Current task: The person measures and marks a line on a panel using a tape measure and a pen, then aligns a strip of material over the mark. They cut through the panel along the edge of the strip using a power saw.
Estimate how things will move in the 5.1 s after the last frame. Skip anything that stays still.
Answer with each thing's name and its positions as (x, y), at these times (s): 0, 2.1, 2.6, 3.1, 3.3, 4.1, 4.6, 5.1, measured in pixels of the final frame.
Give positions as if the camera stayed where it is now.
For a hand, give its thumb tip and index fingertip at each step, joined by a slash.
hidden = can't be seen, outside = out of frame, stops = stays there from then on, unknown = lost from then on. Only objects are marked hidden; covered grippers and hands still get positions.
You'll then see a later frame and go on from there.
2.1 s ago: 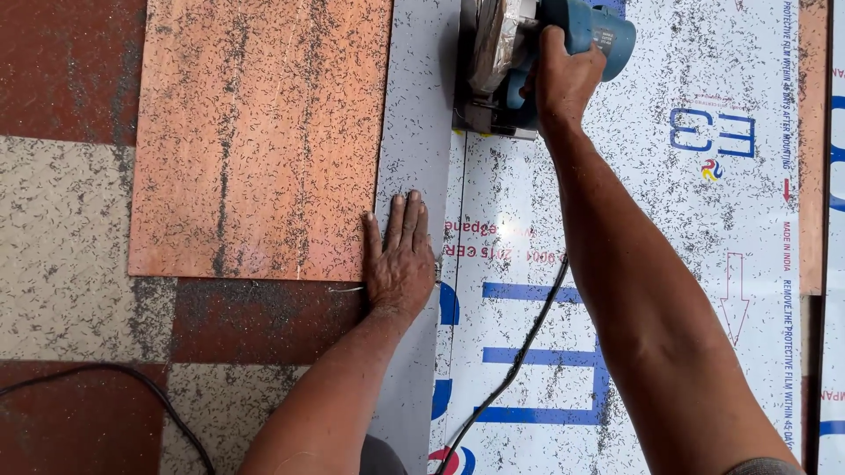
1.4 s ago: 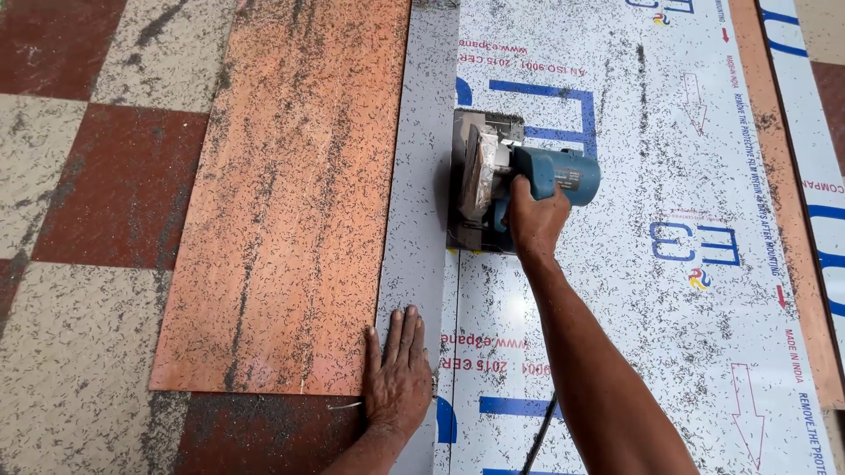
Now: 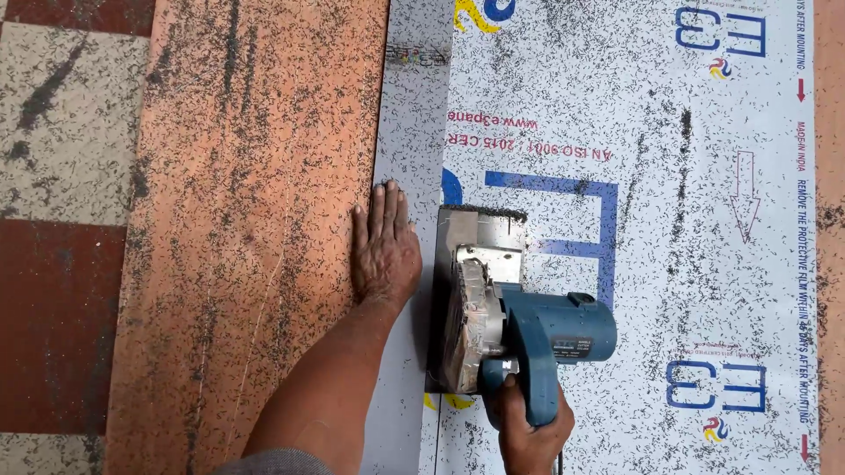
blue circular power saw: (512, 323) hidden (517, 266) (511, 324) (508, 337) (505, 305) (523, 283) (517, 413)
left hand: (412, 231)/(398, 192) (407, 351)/(389, 311) (404, 282)/(391, 244) (421, 206)/(411, 165) (414, 239)/(404, 198) (407, 304)/(399, 262) (408, 337)/(395, 289) (401, 316)/(388, 271)

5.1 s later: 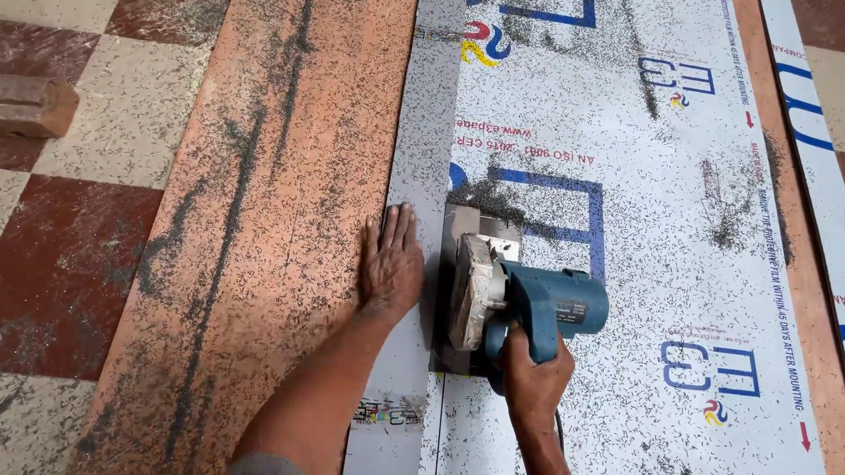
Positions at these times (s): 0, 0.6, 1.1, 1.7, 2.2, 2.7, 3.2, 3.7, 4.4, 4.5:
blue circular power saw: (512, 293) (511, 386) (509, 417) (509, 407) (509, 399) (502, 357) (504, 394) (500, 382) (489, 392) (487, 390)
left hand: (418, 249)/(408, 213) (421, 259)/(413, 221) (413, 338)/(405, 298) (404, 390)/(400, 339) (402, 394)/(397, 354) (404, 370)/(398, 331) (416, 279)/(405, 242) (411, 270)/(402, 235) (407, 274)/(399, 239) (404, 273)/(394, 238)
right hand: (515, 325)/(511, 331) (511, 454)/(514, 457) outside (509, 473)/outside (498, 461)/(510, 439) (493, 415)/(500, 396) (502, 446)/(506, 442) (497, 440)/(499, 449) (492, 446)/(491, 453) (488, 441)/(487, 443)

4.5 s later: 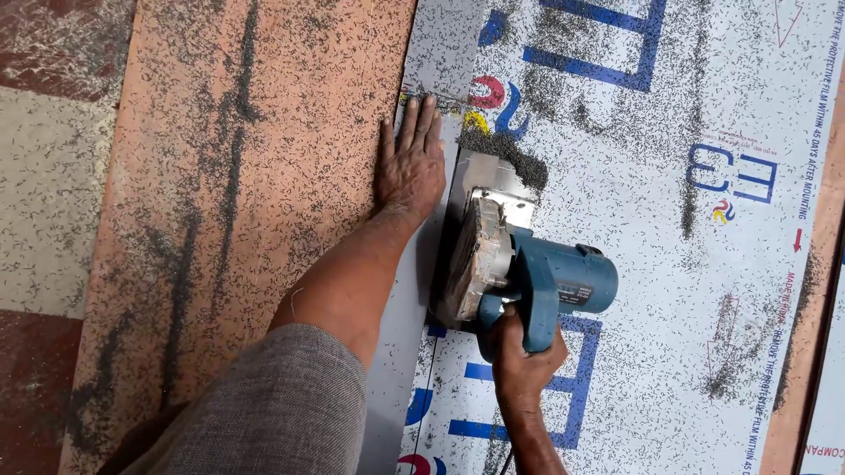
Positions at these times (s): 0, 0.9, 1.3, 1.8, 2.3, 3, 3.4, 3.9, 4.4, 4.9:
blue circular power saw: (518, 267) (530, 259) (524, 250) (515, 259) (514, 271) (495, 281) (482, 289) (477, 284) (472, 305) (476, 295)
left hand: (442, 148)/(435, 108) (410, 211)/(408, 174) (410, 212)/(406, 170) (408, 223)/(402, 181) (414, 227)/(401, 179) (407, 245)/(414, 184) (387, 258)/(409, 192) (390, 231)/(414, 185) (381, 234)/(404, 188) (383, 244)/(409, 194)
right hand: (513, 310)/(509, 313) (518, 287)/(515, 291) (514, 285)/(509, 290) (512, 293)/(505, 301) (508, 305)/(504, 312) (486, 310)/(484, 319) (469, 318)/(467, 323) (473, 320)/(471, 324) (468, 352)/(467, 356) (474, 337)/(473, 342)

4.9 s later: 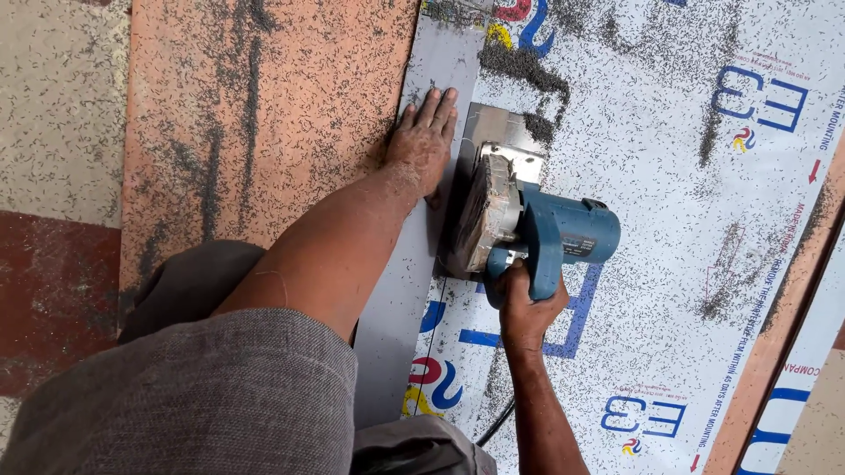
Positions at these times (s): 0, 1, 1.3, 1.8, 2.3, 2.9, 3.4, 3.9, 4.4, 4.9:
blue circular power saw: (526, 222) (550, 145) (560, 107) (582, 43) (591, 37) (584, 24) (601, 18) (589, 22) (541, 125) (555, 88)
left hand: (422, 161)/(454, 106) (425, 240)/(448, 146) (426, 240)/(451, 142) (427, 228)/(457, 132) (425, 228)/(455, 130) (425, 221)/(453, 123) (421, 222)/(452, 121) outside outside outside
right hand: (520, 263)/(518, 268) (545, 174)/(540, 182) (558, 128)/(551, 138) (583, 55)/(580, 64) (589, 37)/(585, 49) (582, 29)/(578, 40) (591, 40)/(585, 50) (580, 59)/(573, 63) (534, 167)/(527, 174) (548, 129)/(540, 139)

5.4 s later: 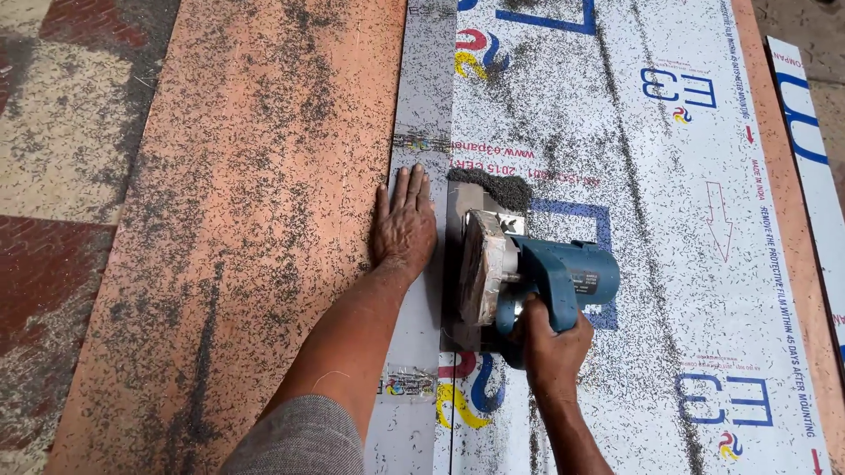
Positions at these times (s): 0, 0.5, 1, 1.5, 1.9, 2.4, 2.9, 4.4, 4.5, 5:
blue circular power saw: (522, 270) (520, 256) (526, 239) (517, 159) (509, 134) (503, 151) (503, 151) (502, 189) (503, 170) (506, 77)
left hand: (430, 207)/(423, 175) (429, 215)/(423, 180) (427, 207)/(424, 168) (427, 187)/(422, 150) (427, 179)/(417, 150) (421, 191)/(410, 164) (421, 194)/(411, 165) (426, 81)/(418, 57) (426, 81)/(418, 57) (417, 94)/(416, 65)
right hand: (533, 300)/(528, 310) (526, 283)/(524, 291) (523, 271)/(522, 280) (515, 186)/(514, 197) (511, 163)/(511, 171) (501, 180)/(502, 187) (499, 181)/(502, 182) (509, 224)/(511, 213) (506, 205)/(512, 192) (505, 102)/(508, 108)

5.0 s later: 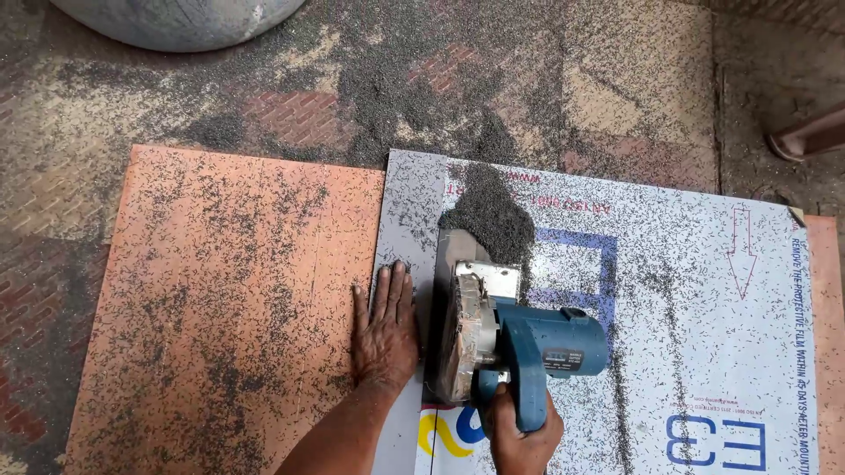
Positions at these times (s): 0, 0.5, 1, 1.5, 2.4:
blue circular power saw: (510, 336) (505, 293) (499, 257) (491, 247) (520, 230)
left hand: (401, 321)/(404, 275) (407, 335)/(398, 298) (405, 357)/(395, 316) (405, 388)/(395, 348) (403, 387)/(394, 347)
right hand: (503, 390)/(507, 388) (505, 336)/(504, 344) (507, 285)/(502, 297) (505, 268)/(499, 280) (541, 248)/(533, 252)

